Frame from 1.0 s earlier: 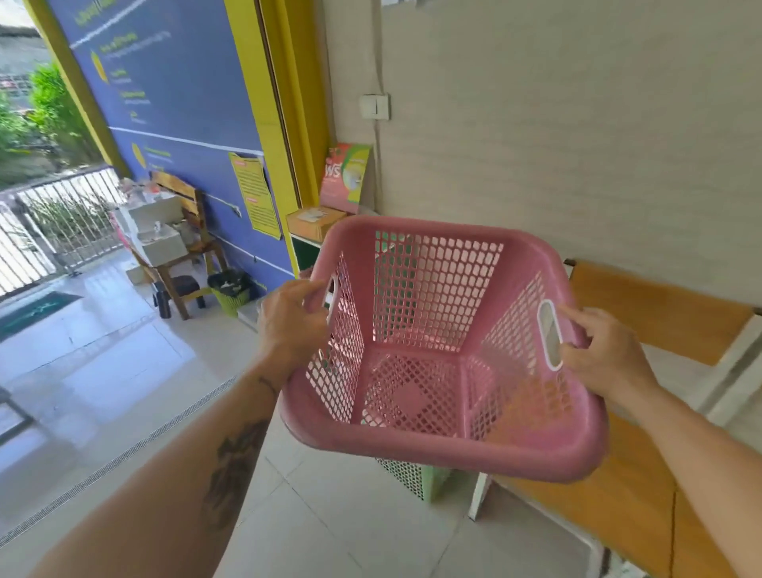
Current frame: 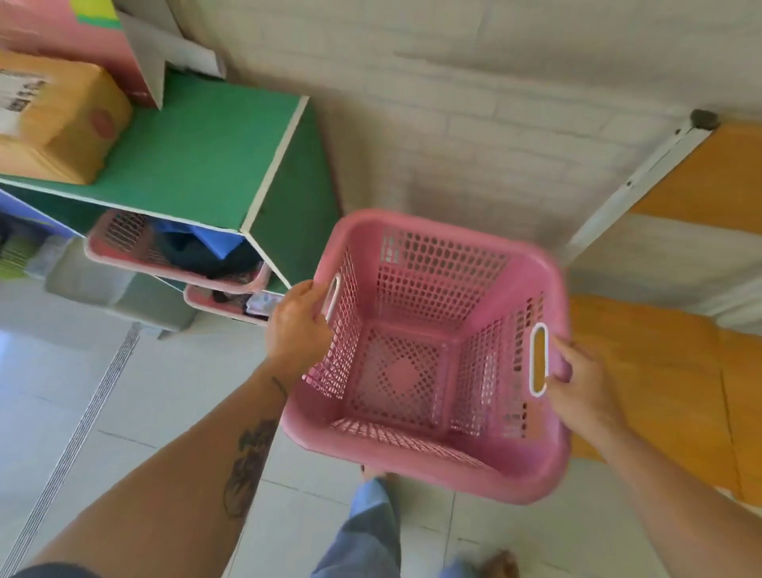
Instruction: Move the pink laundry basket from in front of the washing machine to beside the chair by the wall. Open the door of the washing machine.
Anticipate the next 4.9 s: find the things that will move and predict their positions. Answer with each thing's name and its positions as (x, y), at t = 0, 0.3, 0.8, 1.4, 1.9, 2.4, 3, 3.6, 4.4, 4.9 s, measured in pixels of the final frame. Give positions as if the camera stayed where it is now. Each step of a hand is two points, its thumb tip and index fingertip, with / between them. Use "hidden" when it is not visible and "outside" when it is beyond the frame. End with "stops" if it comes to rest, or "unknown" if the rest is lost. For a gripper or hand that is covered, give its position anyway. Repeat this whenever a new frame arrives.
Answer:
pink laundry basket: (426, 355) (406, 360) (412, 375) (434, 576) (434, 576) hidden hidden hidden hidden hidden
left hand: (313, 325)/(328, 293) (319, 351)/(326, 313) (341, 365)/(352, 345) (444, 576)/(474, 536) outside unknown
right hand: (552, 388)/(543, 339) (508, 404)/(507, 356) (511, 446)/(516, 403) outside unknown

